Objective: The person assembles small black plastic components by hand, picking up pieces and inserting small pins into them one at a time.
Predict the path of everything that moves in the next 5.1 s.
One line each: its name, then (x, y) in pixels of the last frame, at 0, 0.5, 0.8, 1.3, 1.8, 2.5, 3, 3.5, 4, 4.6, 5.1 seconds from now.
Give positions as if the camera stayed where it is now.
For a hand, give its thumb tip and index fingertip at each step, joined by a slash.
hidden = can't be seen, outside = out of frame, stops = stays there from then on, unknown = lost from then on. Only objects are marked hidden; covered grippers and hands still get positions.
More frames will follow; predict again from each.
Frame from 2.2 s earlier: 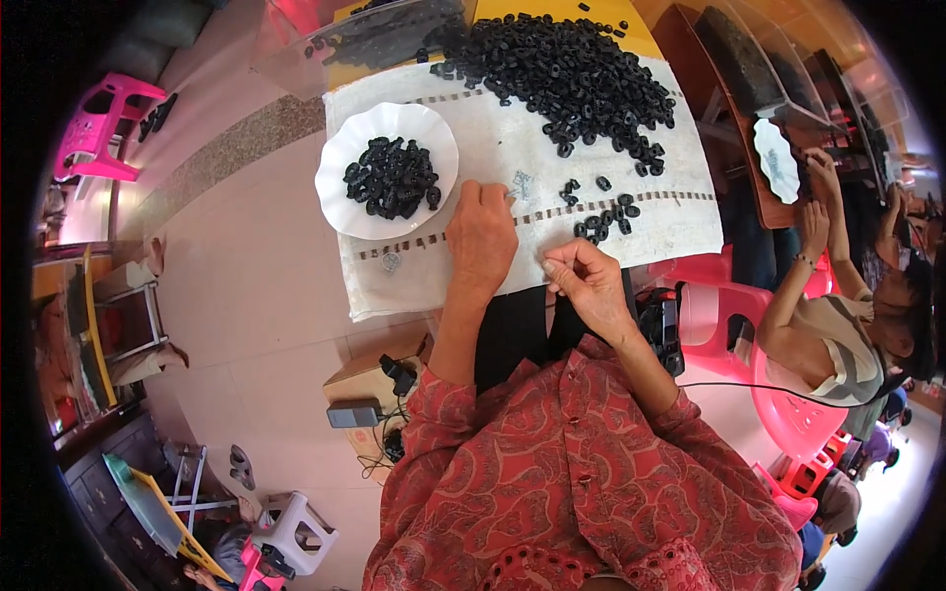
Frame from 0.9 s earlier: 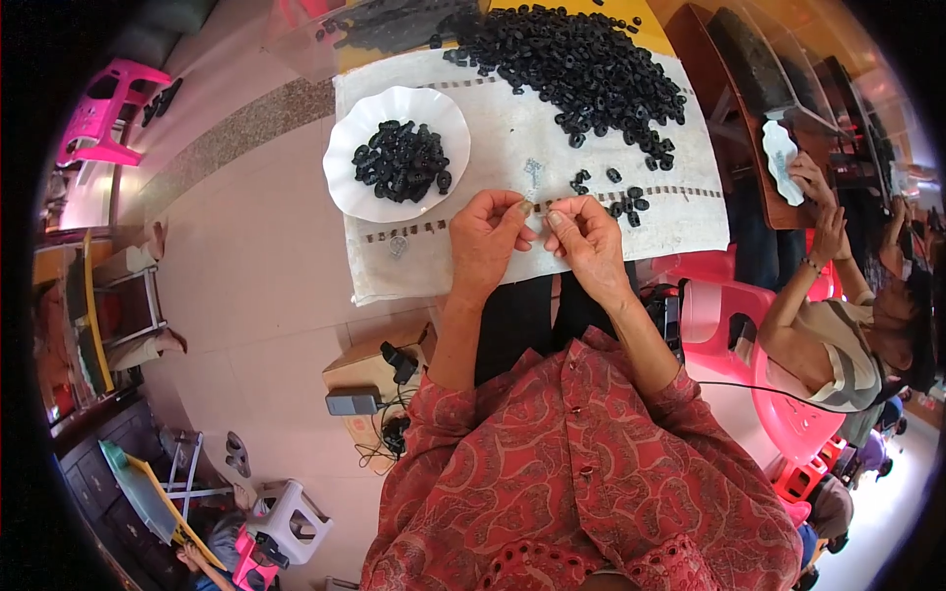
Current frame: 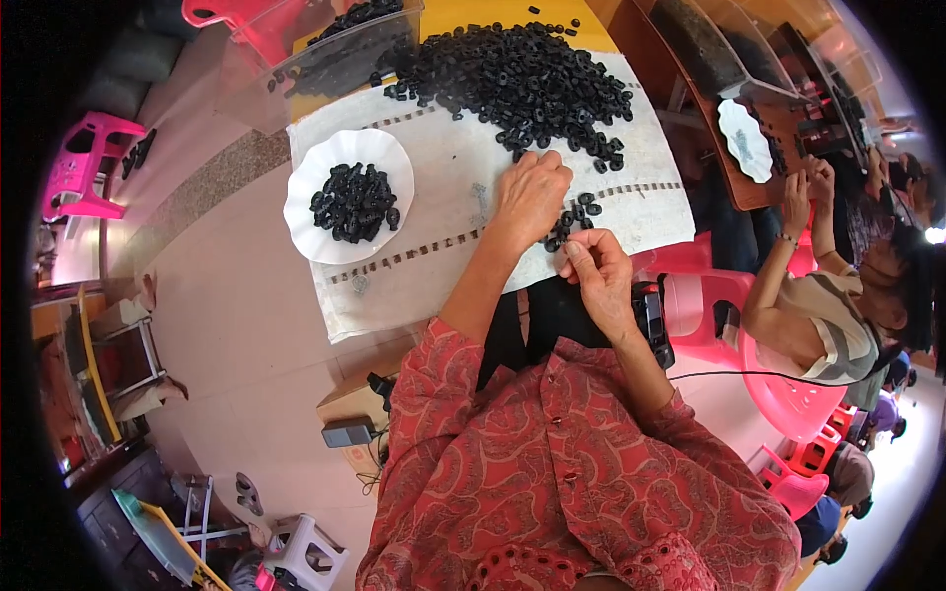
black oval plastic housing: (561, 189) (563, 193) (551, 217) (553, 239) (524, 266) (494, 262) (493, 259) (500, 252) (502, 247) (506, 251) (507, 257)
small black plastic insert: hidden hidden hidden hidden hidden hidden hidden (524, 221) (513, 246) (514, 254) (512, 260)
tiny metal pin: (549, 233) (579, 235) (577, 234) (563, 238) hidden hidden hidden hidden hidden hidden hidden
left hand: (550, 188)/(559, 182) (552, 197)/(559, 190) (542, 223)/(556, 204) (540, 245)/(551, 228) (515, 268)/(525, 257) (484, 264)/(491, 251) (483, 264)/(489, 248) (487, 253)/(495, 239) (489, 250)/(495, 236) (495, 251)/(499, 241) (498, 256)/(502, 247)
right hand: (572, 245)/(571, 242) (584, 241)/(582, 238) (584, 240)/(585, 235) (574, 240)/(573, 234) (539, 271)/(534, 261) (565, 229)/(564, 220) (539, 210)/(542, 204) (532, 229)/(531, 220) (521, 251)/(518, 245) (519, 254)/(517, 252) (517, 259)/(518, 263)

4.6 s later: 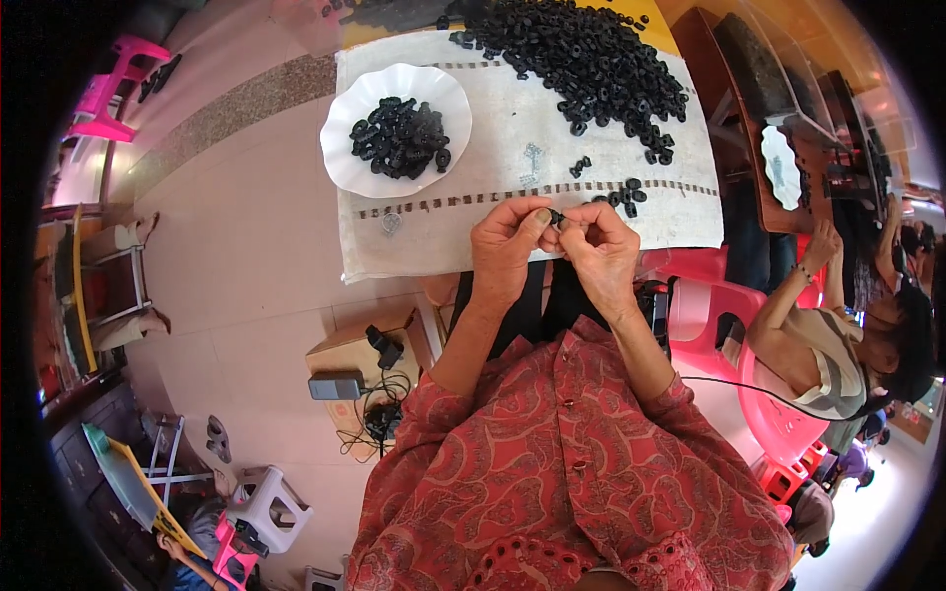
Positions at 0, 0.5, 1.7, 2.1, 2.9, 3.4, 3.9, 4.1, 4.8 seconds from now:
black oval plastic housing: (554, 217) (553, 223) (472, 170) hidden hidden hidden hidden hidden hidden
tiny metal pin: hidden hidden hidden hidden hidden (574, 231) (599, 230) (597, 229) (592, 217)
left hand: (543, 215)/(548, 206) (544, 220)/(549, 213) (461, 173)/(460, 161) (476, 160)/(478, 154) (528, 197)/(526, 189) (562, 232)/(565, 222) (585, 219)/(583, 203) (583, 219)/(582, 206) (563, 212)/(571, 199)
right hand: (567, 222)/(565, 220) (562, 228)/(563, 232) (548, 233)/(548, 236) (547, 241)/(549, 244) (556, 234)/(553, 234) (587, 237)/(581, 238) (605, 237)/(601, 234) (604, 237)/(602, 232) (600, 224)/(596, 217)

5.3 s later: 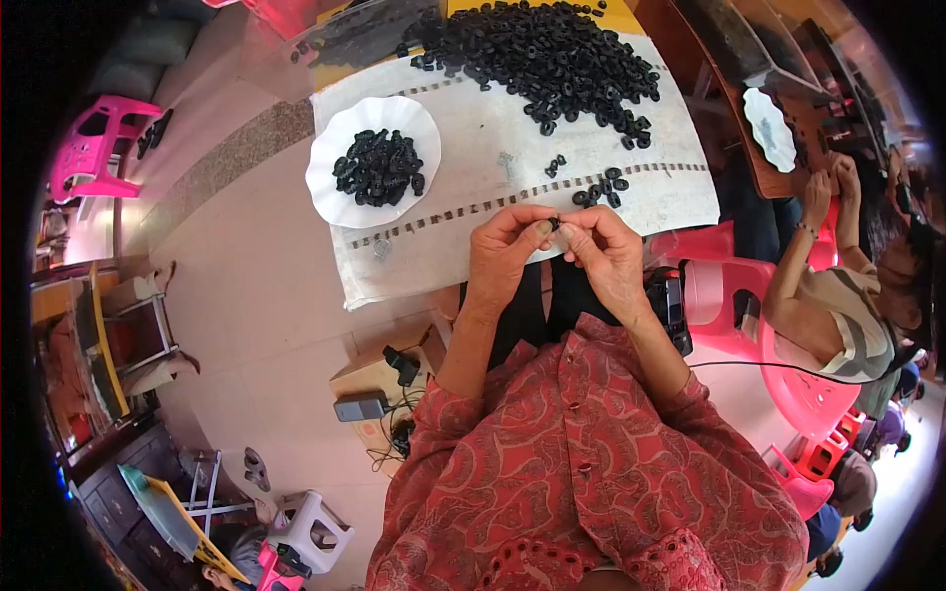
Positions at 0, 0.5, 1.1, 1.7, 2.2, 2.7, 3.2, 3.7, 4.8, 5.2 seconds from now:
black oval plastic housing: (553, 225) (534, 239) (519, 228) (515, 221) (512, 214) (515, 218) (521, 223) (518, 226) (512, 223) (426, 182)
small black plastic insert: hidden hidden hidden (545, 175) (524, 212) (524, 217) (528, 227) (523, 229) hidden hidden
left hand: (544, 225)/(548, 214) (529, 239)/(536, 227) (510, 232)/(515, 218) (503, 223)/(508, 210) (500, 218)/(505, 204) (505, 219)/(510, 207) (511, 223)/(518, 214) (508, 227)/(513, 216) (503, 223)/(511, 217) (417, 185)/(412, 175)
right hand: (568, 228)/(566, 223) (544, 239)/(546, 237) (562, 180)/(565, 174) (552, 180)/(555, 174) (534, 220)/(529, 210) (532, 222)/(530, 215) (536, 226)/(533, 222) (528, 229)/(529, 229) (519, 224)/(524, 226) (519, 221)/(525, 225)

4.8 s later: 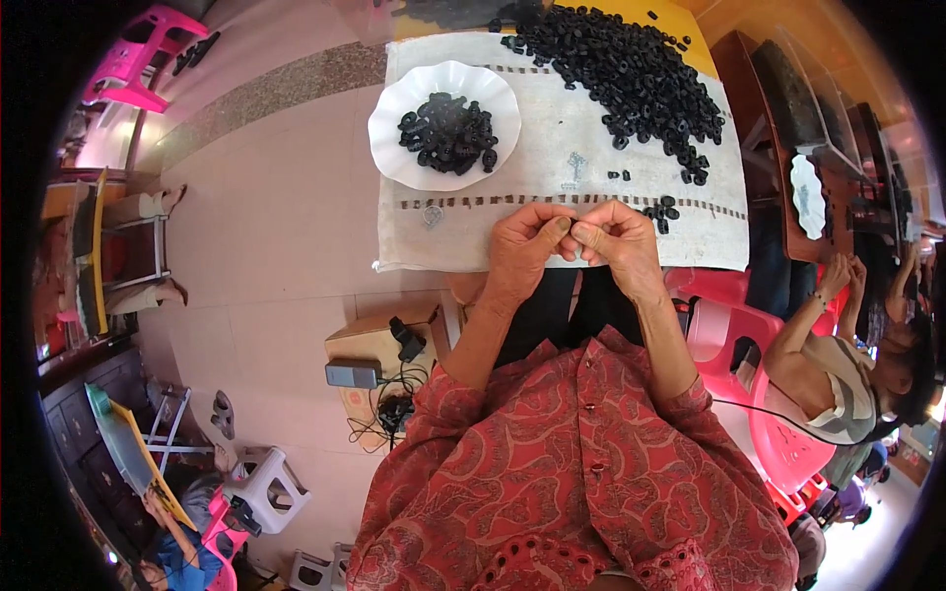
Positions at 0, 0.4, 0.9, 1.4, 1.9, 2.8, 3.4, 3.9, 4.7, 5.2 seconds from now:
black oval plastic housing: (572, 223) (501, 160) hidden hidden hidden hidden hidden hidden hidden hidden
black oval plastic housing: hidden (636, 215) (636, 215) (636, 215) (636, 215) hidden hidden (616, 212) (608, 209) (612, 219)
tiny metal pin: hidden hidden hidden hidden (590, 228) (650, 235) (650, 233) (641, 230) (626, 221) (620, 221)
left hand: (563, 222)/(571, 218) (492, 161)/(488, 149) (485, 159)/(475, 140) (565, 195)/(563, 187) (581, 229)/(579, 225) (626, 216)/(636, 208) (622, 221)/(632, 209) (616, 220)/(619, 206) (597, 213)/(607, 198) (601, 222)/(612, 210)
right hand: (579, 226)/(582, 229) (577, 224)/(580, 229) (576, 225)/(575, 211) (577, 229)/(576, 216) (599, 239)/(598, 226) (653, 247)/(657, 240) (652, 243)/(656, 239) (645, 241)/(648, 236) (630, 231)/(630, 225) (628, 232)/(630, 223)

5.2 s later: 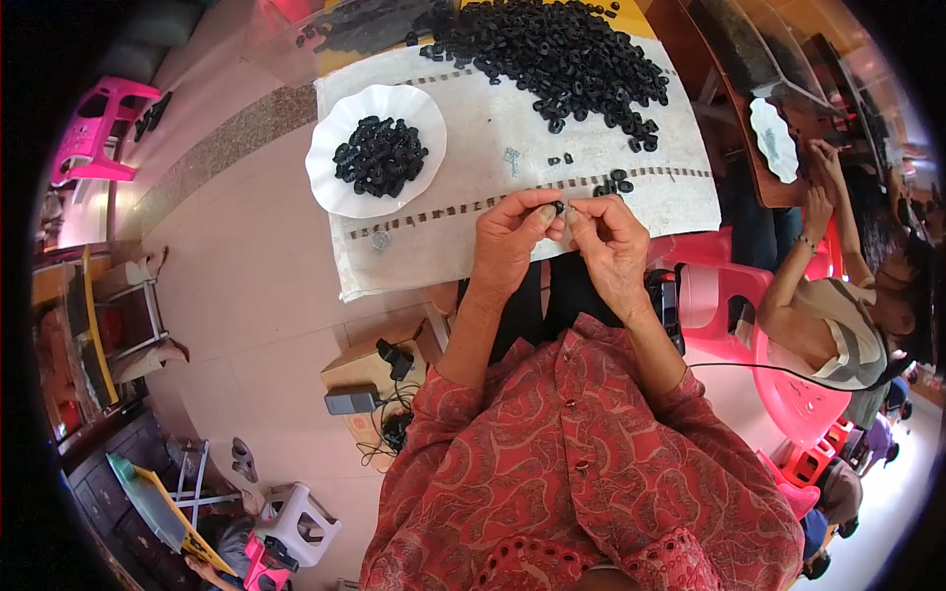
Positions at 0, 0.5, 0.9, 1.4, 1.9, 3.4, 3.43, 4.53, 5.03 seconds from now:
black oval plastic housing: (557, 207) (553, 216) (531, 213) (527, 211) (527, 209) (528, 207) (527, 207) (530, 212) (531, 214)
small black plastic insert: (554, 160) (554, 160) (554, 160) (551, 167) (548, 174) (536, 206) (536, 206) (536, 213) (535, 216)
left hand: (547, 212)/(556, 197) (544, 217)/(552, 204) (523, 218)/(529, 203) (519, 216)/(525, 201) (517, 212)/(523, 199) (516, 209)/(523, 197) (515, 209)/(523, 197) (521, 212)/(526, 202) (520, 214)/(525, 206)
right hand: (576, 217)/(576, 207) (569, 225)/(565, 212) (557, 224)/(549, 205) (563, 171)/(554, 153) (553, 183)/(552, 169) (545, 211)/(539, 202) (545, 211)/(539, 201) (543, 215)/(542, 212) (542, 217)/(542, 214)

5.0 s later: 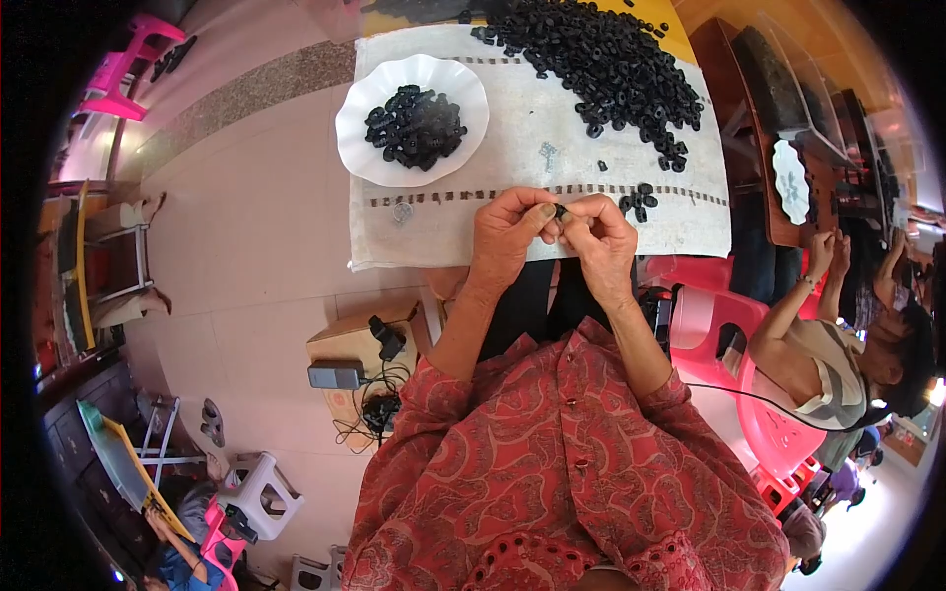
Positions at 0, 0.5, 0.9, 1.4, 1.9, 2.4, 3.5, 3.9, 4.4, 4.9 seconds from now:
black oval plastic housing: (559, 211) (560, 216) (559, 213) (558, 212) (560, 221) (548, 196) (578, 211) (575, 226) (573, 250) (565, 253)
left hand: (547, 209)/(553, 202) (548, 212)/(555, 208) (548, 210)/(554, 204) (545, 208)/(552, 202) (550, 216)/(556, 211) (532, 195)/(540, 186) (566, 208)/(570, 198) (564, 222)/(568, 220) (564, 243)/(569, 241) (557, 244)/(563, 241)
right hand: (570, 216)/(571, 213) (567, 220)/(568, 221) (568, 221)/(570, 223) (570, 215)/(567, 212) (568, 224)/(566, 225) (567, 206)/(561, 198) (589, 218)/(588, 210) (581, 233)/(580, 232) (584, 255)/(583, 253) (573, 251)/(576, 253)

